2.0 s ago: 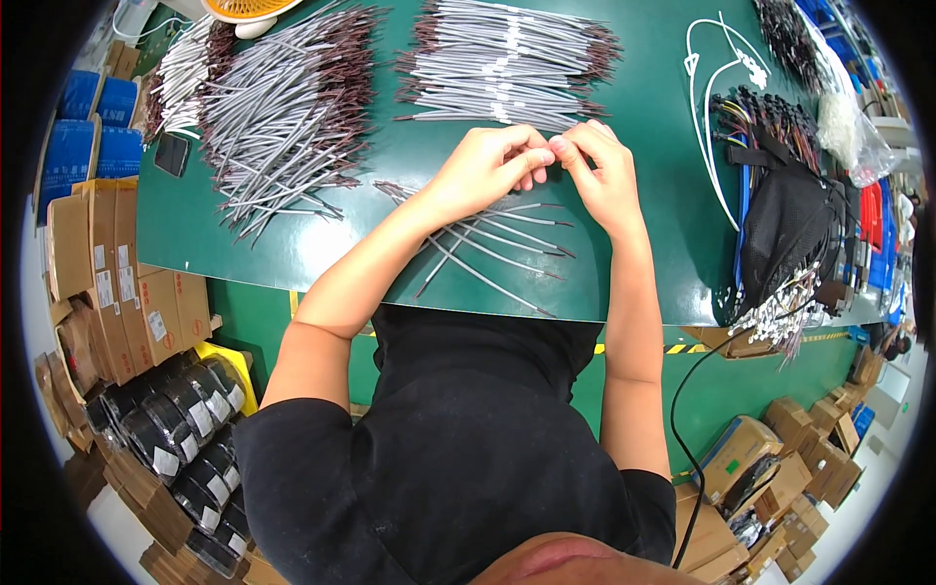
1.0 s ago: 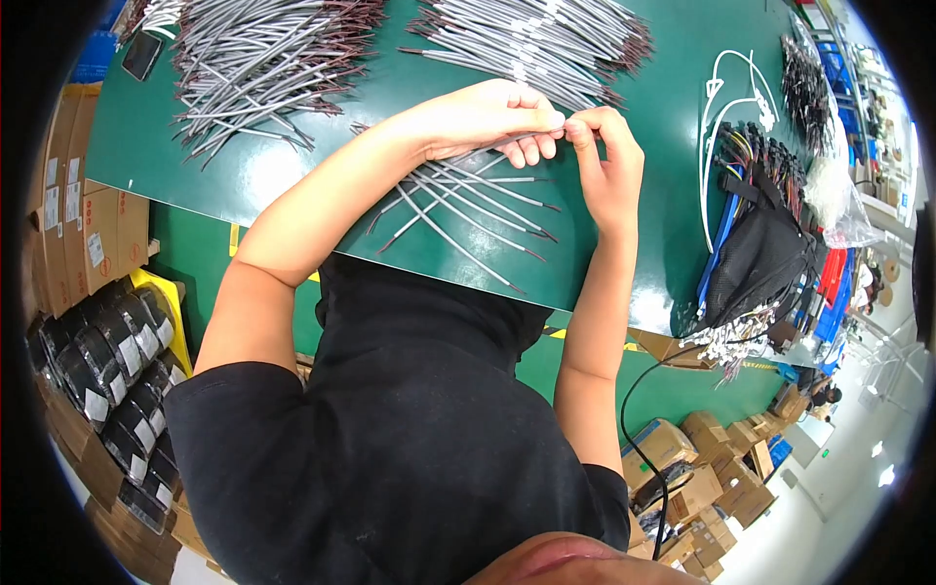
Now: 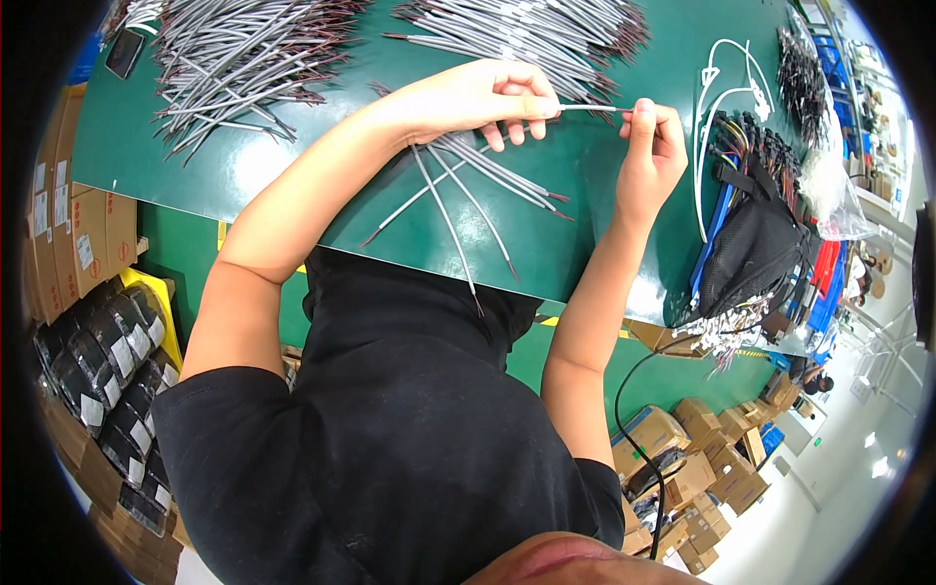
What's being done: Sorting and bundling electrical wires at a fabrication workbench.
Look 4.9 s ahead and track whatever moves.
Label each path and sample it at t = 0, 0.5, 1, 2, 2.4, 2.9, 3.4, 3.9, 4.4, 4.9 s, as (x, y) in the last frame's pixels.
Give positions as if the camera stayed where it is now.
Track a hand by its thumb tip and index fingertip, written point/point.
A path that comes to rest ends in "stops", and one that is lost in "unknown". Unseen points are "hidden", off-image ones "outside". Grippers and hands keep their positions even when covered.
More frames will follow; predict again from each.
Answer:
gray wire with brown ends: (505, 113) (604, 83) hidden hidden hidden hidden hidden hidden hidden hidden
long white sleeve tube: (705, 132) (705, 132) (705, 132) (719, 109) (686, 74) (769, 91) (793, 308) (649, 226) (575, 208) (567, 160)
short white sleeve piece: hidden hidden hidden hidden hidden hidden hidden (834, 211) (754, 57) outside
left hand: (557, 107)/(550, 119) (532, 101)/(535, 77) outside (557, 57)/(597, 2) (772, 16)/(766, 26) unknown
right hand: (638, 103)/(627, 113) (712, 132)/(697, 126) (621, 90)/(653, 74) (666, 115)/(672, 121) (634, 89)/(640, 91) (686, 145)/(698, 141) (706, 155)/(726, 148) (674, 138)/(716, 139) (694, 124)/(679, 113) (705, 108)/(691, 90)

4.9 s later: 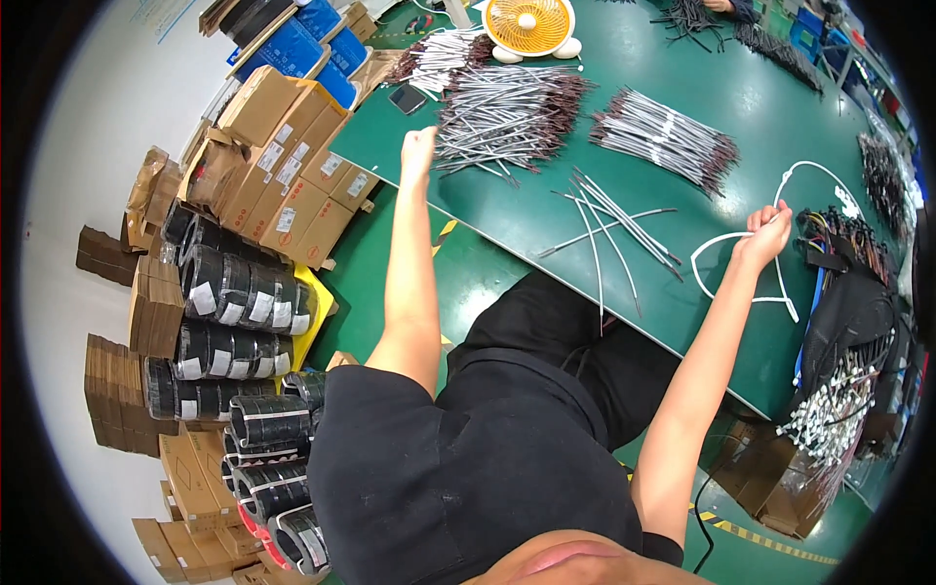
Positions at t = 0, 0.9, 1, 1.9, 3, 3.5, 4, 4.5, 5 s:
long white sleeve tube: (695, 268) (771, 211) (784, 200) (804, 447) (782, 509) outside (682, 406) (748, 404) (703, 417)
long white sleeve tube: (780, 190) (780, 190) (780, 190) (794, 192) (803, 225) (792, 210) (768, 197) (772, 196) (787, 216)
short white sleeve piece: (590, 104) (426, 134) stops
left hand: (443, 125)/(439, 135) (461, 73)/(454, 56) (491, 59)/(486, 41) (754, 287)/(761, 284) (755, 303)/(769, 313) (788, 239)/(792, 234) (763, 190)/(773, 194) (763, 189)/(772, 194) (781, 204)/(785, 207)
right hand: (790, 211)/(780, 201) (822, 209)/(816, 192) (839, 221)/(834, 202) unknown

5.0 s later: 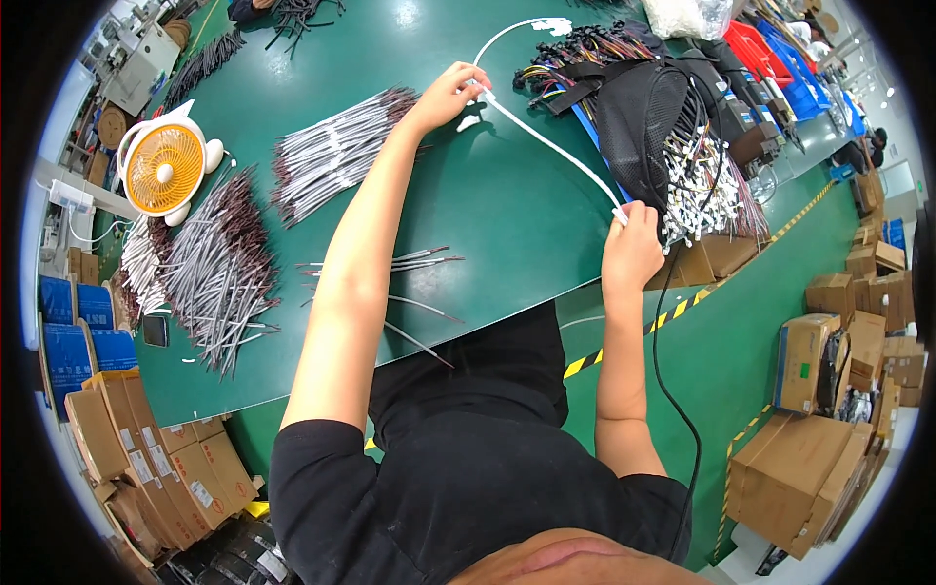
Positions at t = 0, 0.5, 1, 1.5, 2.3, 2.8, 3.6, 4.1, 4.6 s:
long white sleeve tube: (592, 319) (598, 300) (567, 298) (663, 250) (536, 164) (535, 165) (546, 172) (539, 175) (529, 179)
long white sleeve tube: (494, 102) (493, 83) (479, 116) (502, 136) stops
small bunch of gray wires: (395, 265) (395, 265) (395, 265) (395, 265) (340, 252) (291, 269) (366, 274) (383, 269) (383, 269)
gray wire with brown ends: hidden hidden hidden hidden hidden hidden (315, 279) (320, 255) (326, 253)
left hand: (482, 88)/(489, 87) (471, 59)/(475, 58) (468, 99)/(485, 71) (423, 148)/(431, 119) (324, 166)/(321, 168) (230, 187)/(223, 178) (380, 285)/(351, 278) (373, 200)/(371, 196) (381, 203)/(377, 196)
right hand: (619, 213)/(625, 212) (582, 238)/(588, 238) (572, 214)/(581, 213) (704, 135)/(703, 132) (401, 190)/(398, 180) (401, 194)/(396, 187) (404, 227)/(404, 222) (395, 193)/(396, 185) (394, 200)/(397, 192)

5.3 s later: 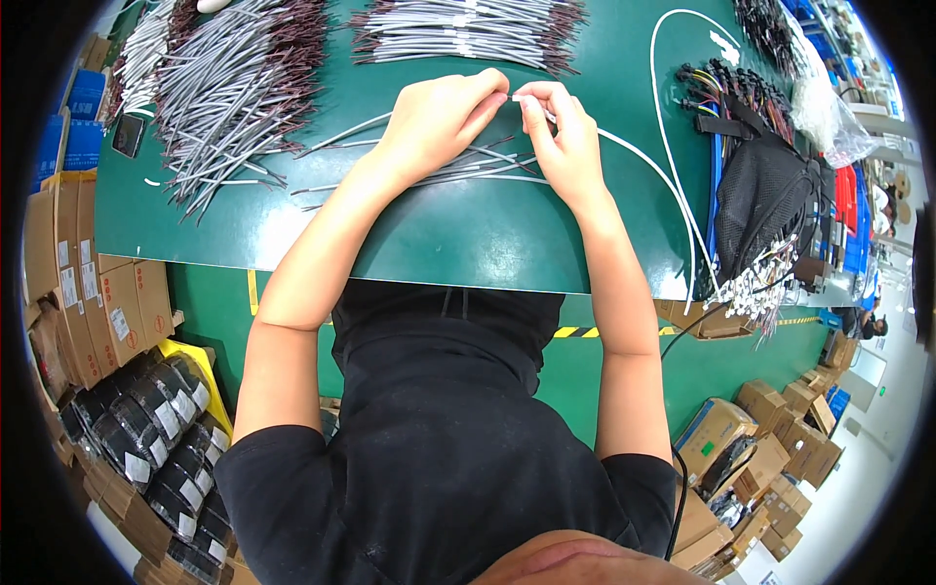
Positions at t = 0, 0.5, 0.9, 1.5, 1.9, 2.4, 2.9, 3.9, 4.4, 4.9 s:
long white sleeve tube: (667, 180) (668, 184) (669, 181) (688, 200) (689, 213) (679, 217) (668, 211) (659, 220) (636, 214) (634, 215)
gray wire with brown ends: (398, 114) (400, 120) (402, 122) (403, 121) (377, 131) (401, 122) (412, 111) (452, 66) stops
gray wire with brown ends: hidden hidden hidden hidden hidden hidden hidden (428, 141) (393, 116) (393, 116)
left hand: (498, 103)/(497, 90) (496, 100)/(494, 92) (502, 99)/(499, 94) (489, 120)/(491, 115) (468, 94)/(461, 102) (500, 115)/(494, 105) (493, 102)/(483, 102) (501, 174)/(501, 158) (488, 97)/(491, 86) (495, 104)/(492, 95)
right hand: (520, 103)/(519, 99) (517, 105)/(518, 97) (516, 105)/(517, 97) (507, 114)/(510, 116) (542, 91)/(554, 83) (511, 109)/(517, 109) (527, 98)/(534, 96) (573, 78)/(585, 76) (514, 110)/(520, 101) (516, 111)/(519, 102)

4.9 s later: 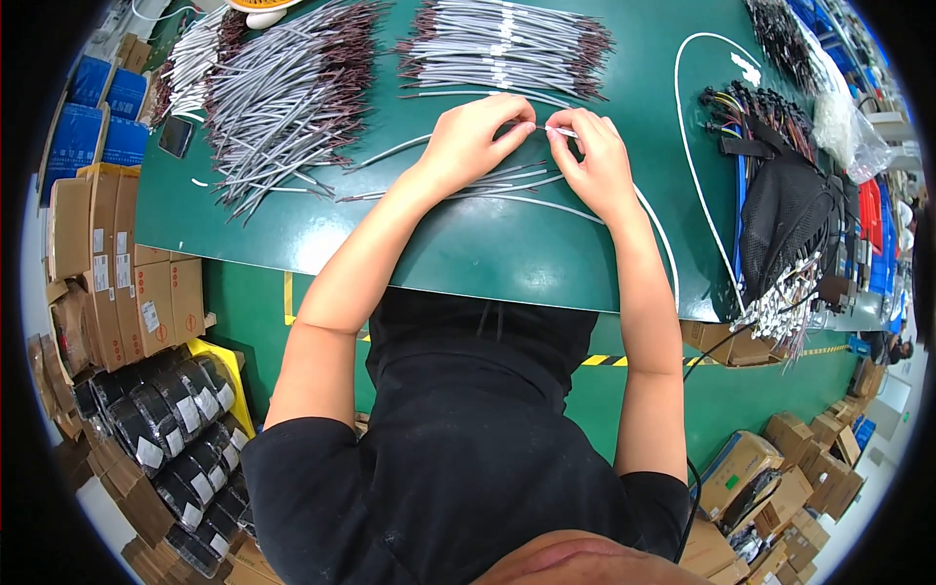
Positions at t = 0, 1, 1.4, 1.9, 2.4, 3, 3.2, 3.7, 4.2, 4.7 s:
long white sleeve tube: (661, 234) (659, 236) (659, 241) (658, 245) (658, 250) (644, 255) stops
gray wire with brown ends: (436, 137) (433, 139) (447, 133) (441, 150) (460, 141) (485, 105) stops
left hand: (531, 128)/(527, 120) (531, 134)/(528, 122) (534, 144)/(534, 134) (530, 123)/(527, 118) (530, 125)/(522, 125) (531, 148)/(524, 125) (539, 167)/(532, 153) (532, 138)/(531, 135) (535, 136)/(532, 137) (534, 159)/(534, 141)
right hand: (550, 135)/(553, 127) (545, 136)/(550, 129) (545, 142)/(548, 121) (553, 126)/(555, 110) (563, 118)/(570, 119) (596, 107)/(603, 105) (570, 126)/(572, 122) (547, 142)/(549, 127) (549, 139)/(551, 126) (543, 153)/(543, 140)

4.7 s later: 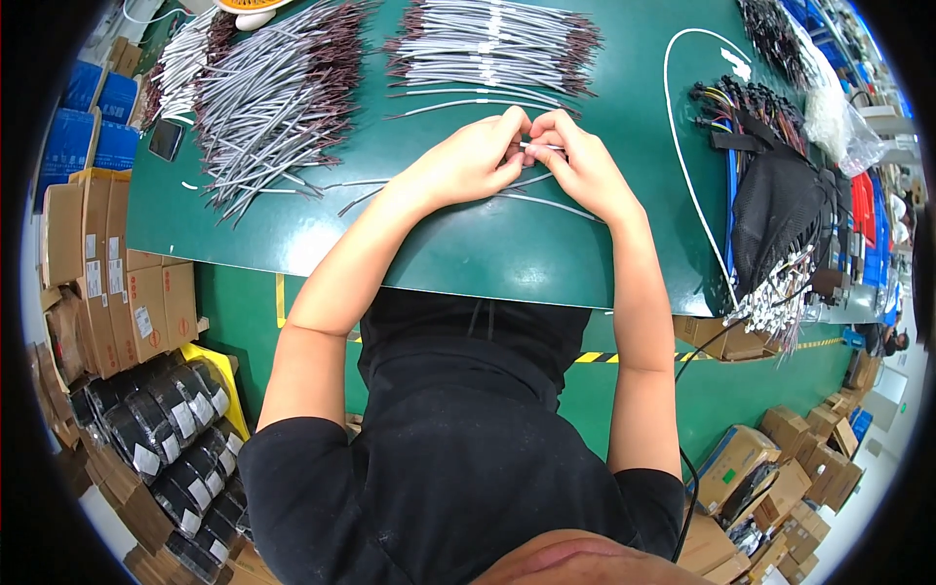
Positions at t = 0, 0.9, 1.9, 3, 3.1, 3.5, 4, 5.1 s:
gray wire with brown ends: (431, 164) (436, 166) (478, 99) stops
gray wire with brown ends: hidden hidden hidden (440, 164) (440, 164) (439, 166) (437, 160) (458, 154)
left hand: (524, 156)/(524, 138) (535, 143)/(525, 139) (487, 101)/(487, 87) (520, 122)/(518, 118) (522, 124)/(522, 118) (526, 131)/(524, 124) (530, 147)/(529, 132) (530, 131)/(524, 125)
right hand: (533, 150)/(533, 137) (537, 137)/(541, 131) (571, 109)/(580, 112) (546, 125)/(551, 117) (543, 128)/(548, 119) (546, 130)/(551, 118) (543, 140)/(542, 120) (564, 115)/(567, 117)

